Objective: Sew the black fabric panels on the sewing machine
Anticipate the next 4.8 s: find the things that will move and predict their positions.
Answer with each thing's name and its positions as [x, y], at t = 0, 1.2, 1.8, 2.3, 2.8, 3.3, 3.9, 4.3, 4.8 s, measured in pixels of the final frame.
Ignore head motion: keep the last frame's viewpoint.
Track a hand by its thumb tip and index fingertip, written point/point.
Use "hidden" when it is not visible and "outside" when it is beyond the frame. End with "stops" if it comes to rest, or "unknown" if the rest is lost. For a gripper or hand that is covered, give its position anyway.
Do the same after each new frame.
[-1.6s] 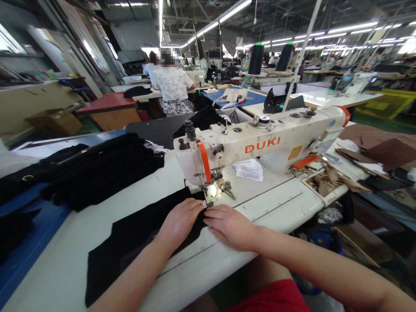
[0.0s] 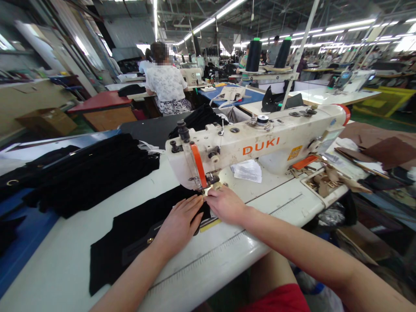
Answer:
black fabric panel: [148, 232] [138, 242] [102, 203] [72, 171] [80, 169] stops
black fabric panel: hidden hidden hidden hidden outside outside outside [105, 254] [120, 255]
left hand: [201, 214]/[206, 201] [195, 221]/[201, 206] unknown
right hand: [207, 202]/[208, 205] [209, 205]/[210, 208] [210, 214]/[207, 219] [210, 212]/[206, 220] [210, 218]/[205, 221] [211, 217]/[207, 221] [211, 215]/[206, 220] [210, 211]/[209, 217] [191, 226]/[183, 205]

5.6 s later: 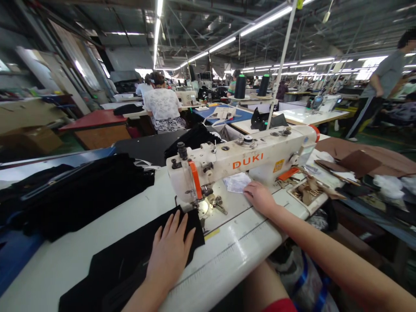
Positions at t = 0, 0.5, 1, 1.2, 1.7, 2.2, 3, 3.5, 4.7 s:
black fabric panel: [133, 264] [132, 261] [133, 259] [133, 267] [132, 273] [134, 272] [134, 269] [137, 269] [140, 259]
white label strip: hidden hidden [243, 181] [243, 185] [190, 238] [188, 228] [183, 225] [183, 228] hidden
left hand: [191, 231]/[188, 215] [190, 231]/[186, 216] [189, 230]/[184, 216] [188, 237]/[188, 218] [180, 245]/[187, 237] [187, 234]/[197, 229] [190, 231]/[198, 229] [193, 235]/[200, 228] [198, 233]/[202, 219]
right hand: [245, 192]/[244, 195] [244, 190]/[243, 189] [248, 183]/[247, 187] [245, 188]/[243, 191] [199, 236]/[198, 237] [203, 253]/[199, 247] [204, 251]/[198, 247] [202, 229]/[201, 227] [203, 218]/[203, 219]

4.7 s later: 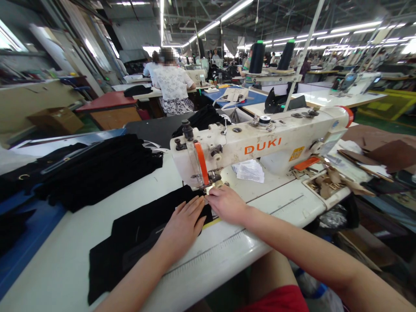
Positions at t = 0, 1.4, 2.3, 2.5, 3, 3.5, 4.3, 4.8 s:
black fabric panel: [148, 236] [148, 230] [110, 271] [77, 216] [81, 169] [90, 165] stops
black fabric panel: hidden hidden hidden hidden hidden outside [88, 270] [124, 256]
left hand: [204, 216]/[208, 203] [203, 207]/[204, 194] [139, 285]/[153, 249] [52, 239]/[67, 216] [91, 174]/[79, 160] outside [150, 246]/[156, 248] [187, 234]/[185, 212]
right hand: [209, 203]/[209, 203] [209, 202]/[211, 204] [212, 210]/[210, 213] [211, 210]/[208, 214] [212, 209]/[207, 214] [213, 213]/[206, 218] [212, 211]/[208, 216] [223, 203]/[216, 205]

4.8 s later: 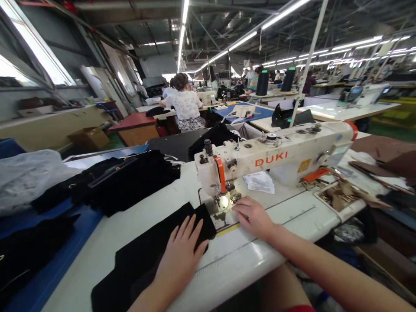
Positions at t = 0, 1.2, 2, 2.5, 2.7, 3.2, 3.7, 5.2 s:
black fabric panel: [153, 256] [166, 246] [166, 245] [166, 243] [166, 244] [166, 244] [166, 246] [173, 235]
white label strip: hidden [262, 183] [209, 217] [208, 215] [205, 216] [205, 215] [205, 216] hidden
left hand: [204, 240]/[202, 219] [212, 240]/[214, 218] [204, 221]/[212, 219] [209, 222]/[218, 223] [209, 221]/[216, 221] [209, 221]/[217, 218] [209, 222]/[217, 220] [219, 220]/[220, 208]
right hand: [237, 211]/[230, 213] [262, 185]/[260, 188] [224, 239]/[219, 236] [224, 241]/[219, 238] [224, 241]/[219, 237] [224, 241]/[219, 237] [224, 235]/[220, 232] [222, 212]/[222, 211]

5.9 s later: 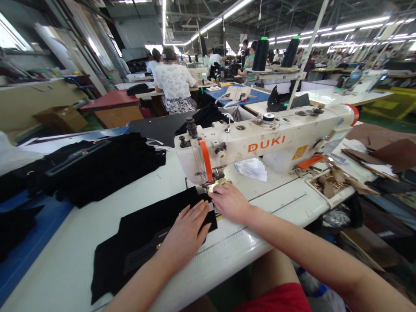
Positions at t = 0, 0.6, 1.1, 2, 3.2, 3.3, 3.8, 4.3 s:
black fabric panel: [153, 238] [154, 226] [153, 226] [154, 225] [142, 238] [138, 247] [93, 271] hidden
white label strip: [205, 208] [202, 197] hidden hidden [195, 203] [193, 208] [154, 228] hidden
left hand: [208, 225]/[213, 208] [206, 212]/[210, 198] [206, 213]/[209, 200] [205, 208]/[208, 195] [199, 217]/[202, 201] [198, 225]/[200, 206] [111, 269]/[133, 239] unknown
right hand: [212, 201]/[210, 199] [212, 195]/[212, 196] [211, 199]/[211, 199] [212, 200]/[211, 200] [214, 202]/[214, 204] [211, 207]/[209, 208] [208, 216]/[205, 219] [209, 212]/[203, 217]

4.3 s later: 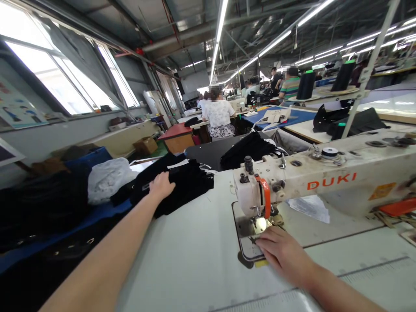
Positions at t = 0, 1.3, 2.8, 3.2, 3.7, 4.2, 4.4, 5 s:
black fabric panel: hidden [14, 267] [200, 268] [199, 263] [201, 254] [202, 254] [202, 256] [205, 268]
white label strip: hidden hidden hidden hidden hidden [309, 199] [311, 197] [254, 255]
right hand: [261, 246]/[255, 250] [263, 250]/[256, 252] [263, 268]/[255, 259] [299, 253]/[309, 265] [318, 211]/[317, 215] [320, 205]/[317, 209] [320, 202]/[314, 205] [266, 254]/[260, 256]

